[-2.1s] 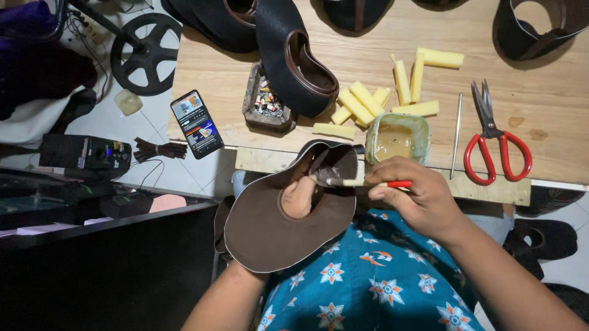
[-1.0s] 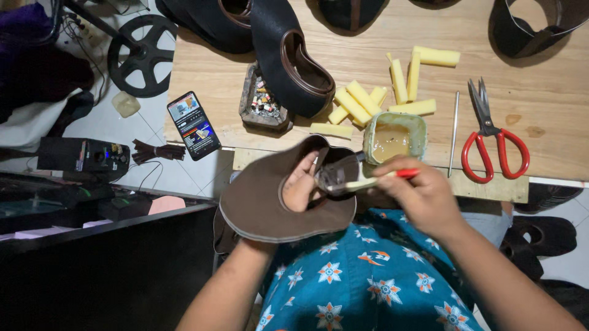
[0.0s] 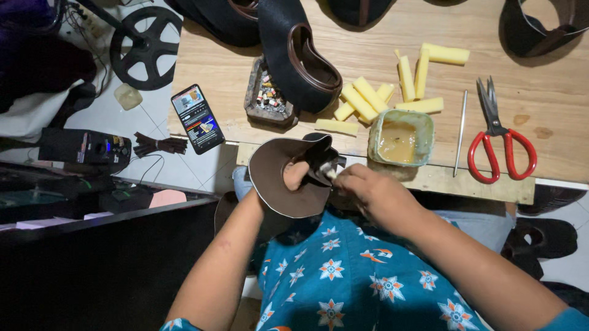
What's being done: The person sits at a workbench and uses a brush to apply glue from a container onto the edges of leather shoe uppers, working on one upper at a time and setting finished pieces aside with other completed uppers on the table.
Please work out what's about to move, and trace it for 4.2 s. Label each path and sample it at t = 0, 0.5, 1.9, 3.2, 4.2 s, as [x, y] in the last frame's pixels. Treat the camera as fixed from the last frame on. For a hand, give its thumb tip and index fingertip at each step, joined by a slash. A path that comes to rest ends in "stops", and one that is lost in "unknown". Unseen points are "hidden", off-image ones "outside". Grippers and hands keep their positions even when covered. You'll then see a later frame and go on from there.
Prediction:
red-handled glue brush: [342, 179] [347, 169] [347, 180] [347, 176] [350, 189]
black and brown shoe upper: [293, 175] [305, 157] [305, 144] [301, 153] [295, 164]
left hand: [305, 168]/[321, 150] [313, 158]/[327, 142] [322, 152]/[327, 157] [304, 163]/[319, 158] [310, 163]/[330, 144]
right hand: [355, 199]/[336, 182] [354, 185]/[343, 169] [358, 203]/[343, 189] [353, 192]/[346, 179] [352, 200]/[349, 189]

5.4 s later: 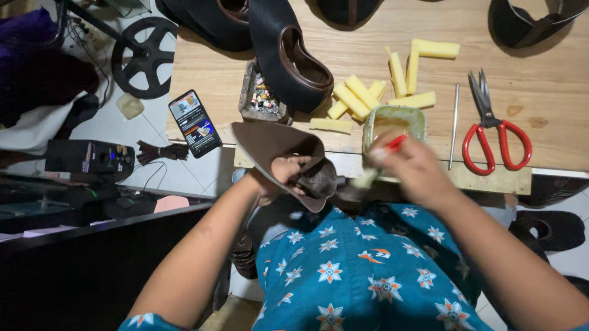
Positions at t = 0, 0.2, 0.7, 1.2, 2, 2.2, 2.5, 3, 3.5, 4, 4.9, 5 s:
red-handled glue brush: [379, 161] [374, 143] outside outside [472, 182] [479, 180] [472, 174] [464, 163] [468, 166] [370, 219] [386, 214] [403, 203]
black and brown shoe upper: [287, 164] [302, 179] outside outside [586, 53] stops
thin metal rod: [454, 126] [454, 126] [454, 126] [454, 126] [454, 126] [454, 126] [454, 126] [469, 115] [449, 121] stops
left hand: [302, 172]/[319, 163] [328, 177]/[341, 168] [200, 174]/[219, 134] [268, 214]/[252, 198] [312, 181]/[311, 151] [311, 178]/[311, 151] [310, 176]/[312, 150] [309, 181]/[311, 149] [321, 205]/[322, 184] [359, 223]/[372, 208] [355, 219]/[354, 211] [352, 203]/[355, 187]
right hand: [375, 152]/[371, 149] [372, 155]/[369, 128] outside outside [470, 167]/[459, 163] [484, 144]/[465, 146] [507, 133]/[467, 141] [510, 139]/[468, 140] [504, 138]/[477, 143] [350, 226]/[344, 201] [361, 221]/[365, 184] [375, 204]/[378, 177]

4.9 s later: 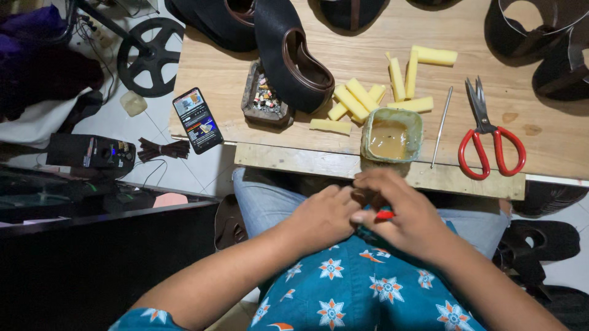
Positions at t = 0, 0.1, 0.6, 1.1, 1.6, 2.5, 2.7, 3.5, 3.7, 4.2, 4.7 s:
red-handled glue brush: [382, 214] [399, 204] [400, 184] [406, 182] [403, 154] [395, 154] [429, 150] [436, 144] [394, 164] [372, 163] [416, 133]
black and brown shoe upper: [291, 53] [291, 53] [291, 53] [303, 36] [305, 139] [277, 189] [277, 184] [274, 175] [279, 177] [279, 184] [279, 175]
left hand: [352, 220]/[351, 212] [349, 203]/[352, 188] [319, 128]/[319, 91] [324, 142]/[326, 125] [322, 189]/[339, 177] [325, 178]/[326, 161] [321, 175]/[322, 159] [310, 168]/[315, 150] [317, 170]/[319, 150] [316, 174]/[323, 162] [314, 171]/[323, 152]
right hand: [357, 220]/[362, 184] [372, 204]/[375, 177] [380, 187]/[378, 172] [386, 185]/[387, 170] [373, 166]/[368, 161] [373, 161]/[371, 160] [406, 136]/[396, 136] [429, 149]/[432, 141] [405, 170]/[398, 161] [376, 166]/[371, 163] [409, 138]/[413, 136]

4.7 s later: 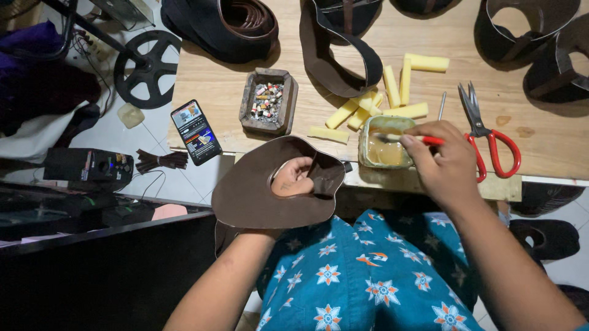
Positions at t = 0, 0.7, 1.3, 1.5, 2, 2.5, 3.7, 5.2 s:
red-handled glue brush: [412, 139] [365, 169] [357, 177] [362, 173] [366, 184] [372, 204] [382, 187] [369, 182]
black and brown shoe upper: [278, 184] [290, 184] [295, 191] [294, 193] [294, 196] [293, 204] [294, 203] [303, 193]
left hand: [313, 179]/[321, 159] [332, 186]/[348, 174] [333, 192]/[348, 180] [331, 194]/[348, 177] [332, 198]/[346, 161] [329, 203]/[333, 166] [331, 199]/[325, 162] [339, 207]/[334, 169]
right hand: [405, 144]/[410, 141] [366, 180]/[365, 169] [362, 188]/[363, 177] [365, 188]/[366, 176] [368, 201]/[369, 188] [375, 222]/[371, 209] [384, 193]/[383, 186] [366, 185]/[366, 176]

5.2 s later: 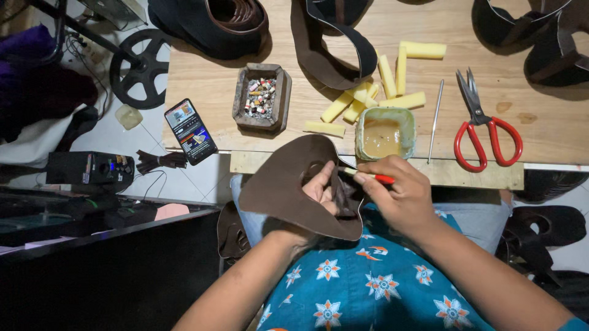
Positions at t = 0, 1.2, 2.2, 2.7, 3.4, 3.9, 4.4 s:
red-handled glue brush: [366, 176] [333, 166] [332, 163] [333, 153] [330, 164] [335, 170] [338, 173]
black and brown shoe upper: [302, 188] [285, 163] [288, 149] [295, 145] [296, 155] [289, 172] [289, 179]
left hand: [339, 201]/[332, 163] [311, 173]/[307, 137] [313, 175]/[309, 145] [313, 168]/[315, 144] [314, 179]/[319, 163] [313, 185]/[314, 152] [311, 185]/[308, 147]
right hand: [363, 179]/[364, 170] [340, 181]/[329, 169] [343, 168]/[332, 158] [350, 183]/[336, 167] [346, 186]/[330, 172] [333, 177]/[334, 168] [334, 182]/[341, 172]

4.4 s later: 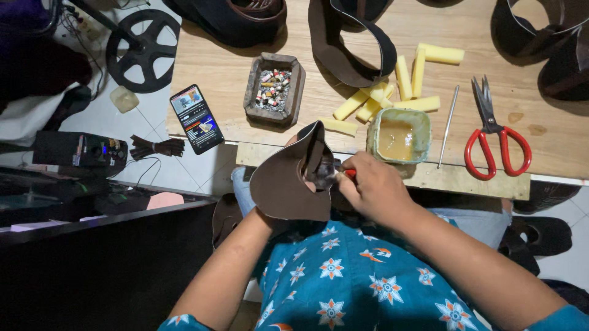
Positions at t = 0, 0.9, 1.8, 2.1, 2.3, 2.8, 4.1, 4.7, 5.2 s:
red-handled glue brush: [345, 172] [335, 156] [423, 135] [441, 165] [512, 152] [549, 29] [475, 165] [477, 159] [444, 116]
black and brown shoe upper: [294, 175] [290, 150] [322, 183] [371, 169] [431, 129] [488, 19] [484, 15] stops
left hand: [316, 183]/[316, 144] [309, 166]/[309, 139] [331, 203]/[349, 173] [361, 203]/[384, 176] [305, 113]/[341, 98] [322, 158]/[322, 136] [327, 163]/[328, 122] [330, 158]/[332, 122] [324, 152]/[321, 145]
right hand: [340, 180]/[349, 171] [349, 181]/[334, 162] [416, 144]/[410, 119] [416, 180]/[412, 159] [473, 156]/[480, 152] [516, 37]/[519, 35] [452, 172]/[478, 149] [457, 169]/[480, 146] [425, 118]/[442, 90]

